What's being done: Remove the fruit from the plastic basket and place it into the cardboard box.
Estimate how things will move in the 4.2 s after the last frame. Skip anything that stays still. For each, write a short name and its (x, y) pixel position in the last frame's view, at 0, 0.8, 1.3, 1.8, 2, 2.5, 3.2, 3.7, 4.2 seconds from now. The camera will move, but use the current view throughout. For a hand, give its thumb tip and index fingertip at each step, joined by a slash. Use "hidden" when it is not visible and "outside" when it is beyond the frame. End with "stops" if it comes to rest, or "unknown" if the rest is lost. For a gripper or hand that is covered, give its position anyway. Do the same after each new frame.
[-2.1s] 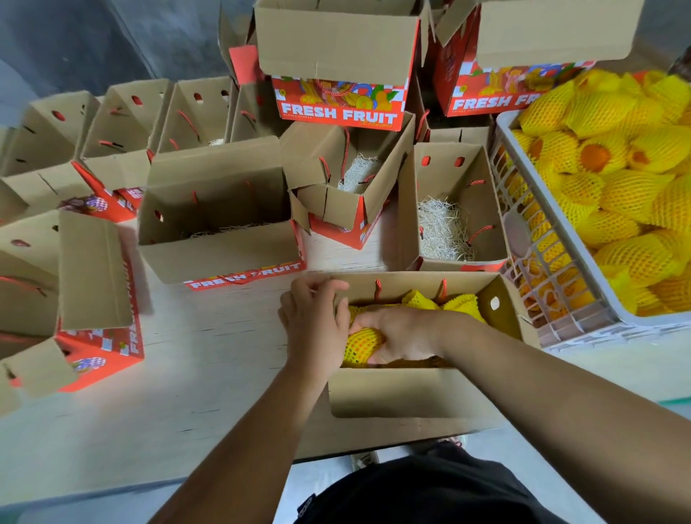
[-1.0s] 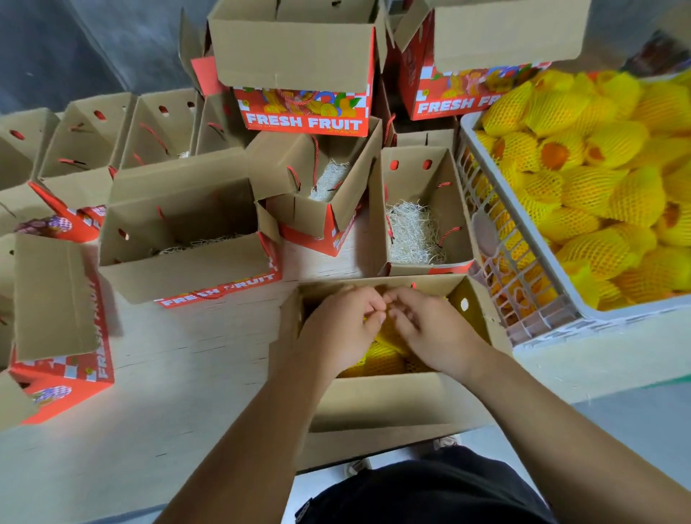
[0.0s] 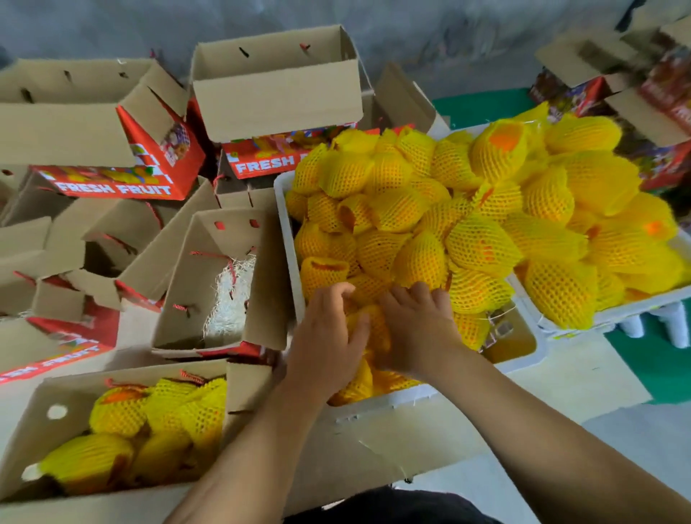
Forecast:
fruit in yellow foam net: (365, 324) (380, 276) (249, 328) (128, 450) (153, 448) (177, 457) (166, 457) (177, 455) (184, 454)
fruit in yellow foam net: (483, 244) (476, 244) (303, 312) (148, 423) (150, 442) (185, 419) (198, 403) (199, 399) hidden
left hand: (366, 312)/(352, 287) (357, 259)/(379, 272) (246, 305)/(274, 298) (134, 464)/(158, 423) (155, 460)/(173, 425) (167, 469)/(182, 417) (180, 454)/(147, 459) (177, 464)/(194, 429) (206, 386)/(213, 382)
right hand: (373, 352)/(382, 306) (452, 268)/(484, 230) (295, 316)/(302, 286) (132, 450)/(149, 392) (137, 472)/(140, 425) (164, 459)/(160, 439) (207, 390)/(208, 369) (208, 388)/(208, 378) (207, 376)/(194, 363)

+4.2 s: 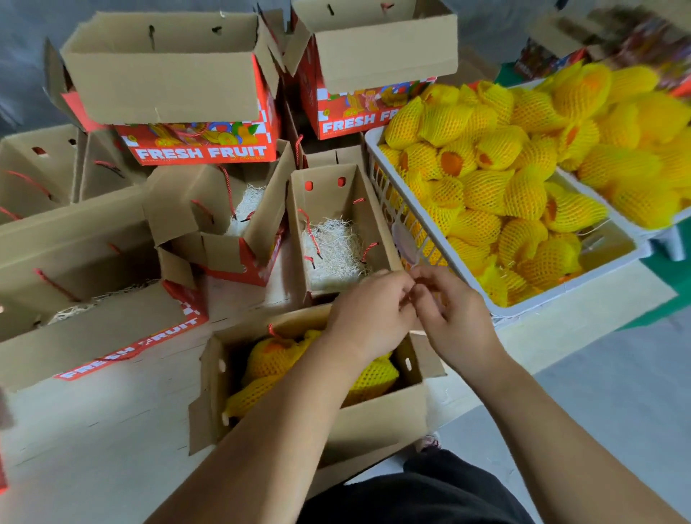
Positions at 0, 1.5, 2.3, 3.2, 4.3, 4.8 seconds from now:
fruit in yellow foam net: hidden (494, 230) (391, 272) (277, 374) (269, 379) (273, 381)
fruit in yellow foam net: (526, 196) (519, 193) (447, 249) (312, 353) (306, 355) (312, 343)
left hand: (410, 301)/(413, 298) (513, 203)/(502, 206) (417, 245)/(371, 238) (292, 382)/(275, 347) (265, 342)/(260, 347) (277, 331)/(263, 302)
right hand: (418, 289)/(406, 278) (517, 198)/(533, 182) (463, 248)/(446, 212) (300, 358)/(324, 338) (290, 375)/(297, 336) (302, 376)/(300, 302)

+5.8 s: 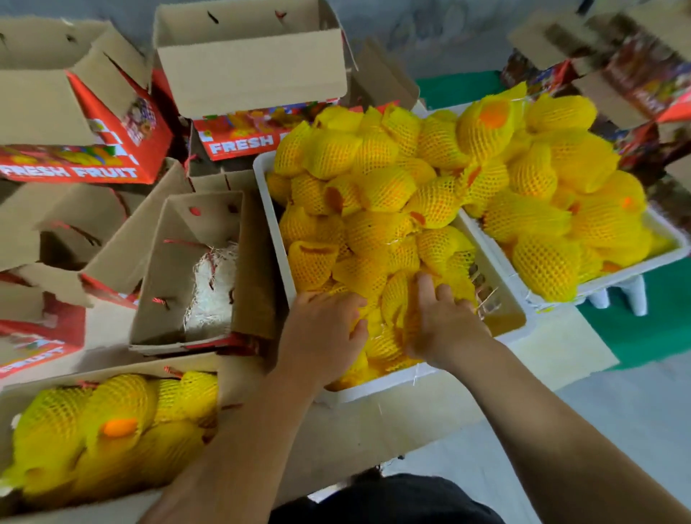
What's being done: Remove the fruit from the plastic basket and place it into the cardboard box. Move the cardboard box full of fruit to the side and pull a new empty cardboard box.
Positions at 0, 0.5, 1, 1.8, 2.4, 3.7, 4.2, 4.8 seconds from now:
red cardboard fruit box: (119, 443) (119, 443) (119, 443) (119, 443) (119, 443) (126, 449) outside outside
fruit in yellow foam net: (119, 411) (119, 411) (119, 411) (129, 404) (136, 399) outside stops
fruit in yellow foam net: (404, 299) (410, 290) (390, 320) (146, 364) (92, 437) outside stops
left hand: (366, 319)/(365, 305) (403, 310)/(404, 326) (384, 308)/(385, 292) (20, 338)/(120, 319) (86, 427)/(95, 373) outside/(12, 455) outside outside
right hand: (400, 345)/(419, 278) (399, 321)/(409, 270) (395, 329)/(433, 283) (96, 368)/(138, 318) (111, 430)/(141, 405) (166, 443)/(167, 388) outside outside

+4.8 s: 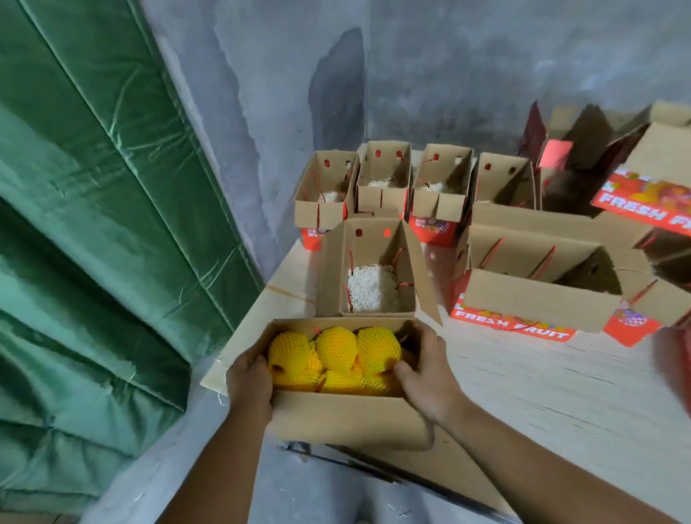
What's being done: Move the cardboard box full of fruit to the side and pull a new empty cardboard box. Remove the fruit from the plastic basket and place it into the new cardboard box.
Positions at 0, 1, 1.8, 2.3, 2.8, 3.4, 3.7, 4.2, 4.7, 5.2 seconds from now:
red cardboard fruit box: (340, 378) (318, 353) (390, 352) stops
red cardboard fruit box: (375, 276) (417, 230) outside (652, 402) (646, 421) (651, 437) (678, 413) (672, 413) stops
left hand: (259, 362)/(266, 350) (304, 286)/(305, 266) (646, 276)/(601, 240) (618, 425)/(564, 360) (578, 417)/(535, 393) (549, 396)/(554, 369) (577, 366)/(581, 317) outside outside outside
right hand: (396, 366)/(407, 327) (440, 232)/(453, 227) outside outside outside outside outside outside outside outside

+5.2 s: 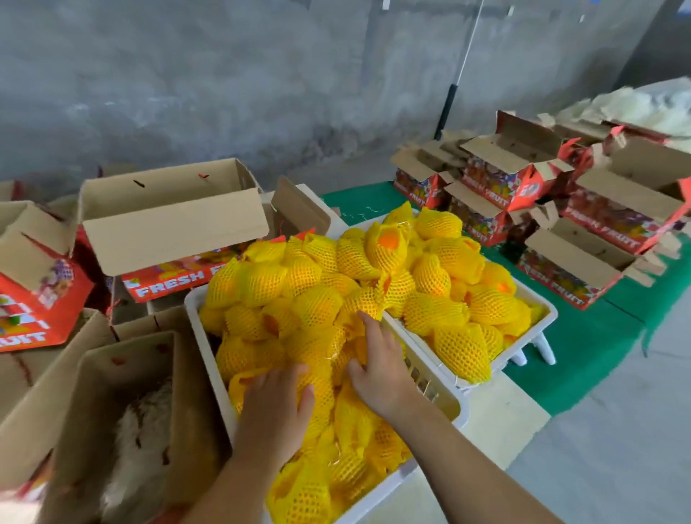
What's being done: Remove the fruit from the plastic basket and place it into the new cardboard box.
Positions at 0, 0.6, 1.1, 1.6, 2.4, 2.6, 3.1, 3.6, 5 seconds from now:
fruit in yellow foam net: (254, 389) (260, 386) (263, 395) (205, 459) outside outside outside stops
fruit in yellow foam net: hidden (358, 318) (314, 312) (334, 312) outside outside outside stops
left hand: (308, 388)/(302, 377) (298, 374)/(293, 358) (261, 384)/(257, 375) (161, 447)/(193, 429) outside outside outside outside (286, 381)/(267, 380)
right hand: (350, 359)/(360, 312) (349, 345)/(373, 300) (317, 333)/(320, 296) (305, 329)/(338, 302) outside outside outside outside (313, 409)/(310, 347)

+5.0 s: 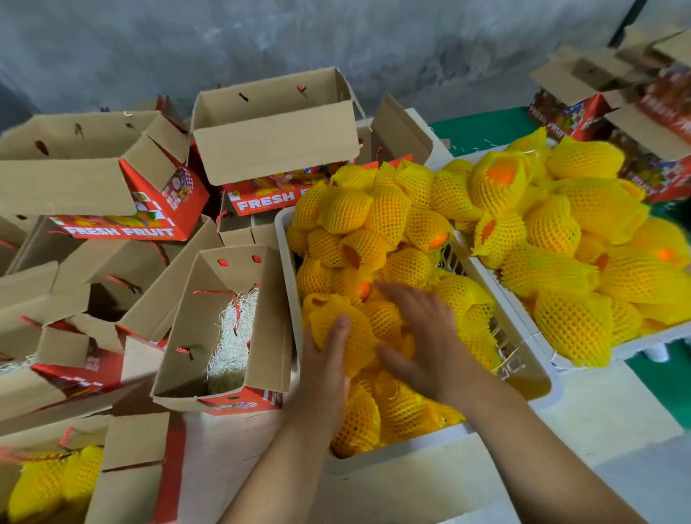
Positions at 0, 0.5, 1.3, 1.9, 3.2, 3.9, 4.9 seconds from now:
fruit in yellow foam net: (343, 333) (352, 340) outside outside outside outside outside
fruit in yellow foam net: (464, 300) (440, 307) (38, 464) (19, 509) (112, 492) (101, 511) hidden
left hand: (351, 309)/(337, 305) (356, 320)/(340, 304) outside/(43, 417) outside outside outside/(43, 505) (112, 439)/(123, 439)
right hand: (374, 343)/(381, 281) (402, 329)/(444, 302) (9, 468)/(37, 423) (11, 471)/(33, 437) (109, 497)/(119, 466) (109, 504)/(84, 496) (109, 437)/(109, 411)

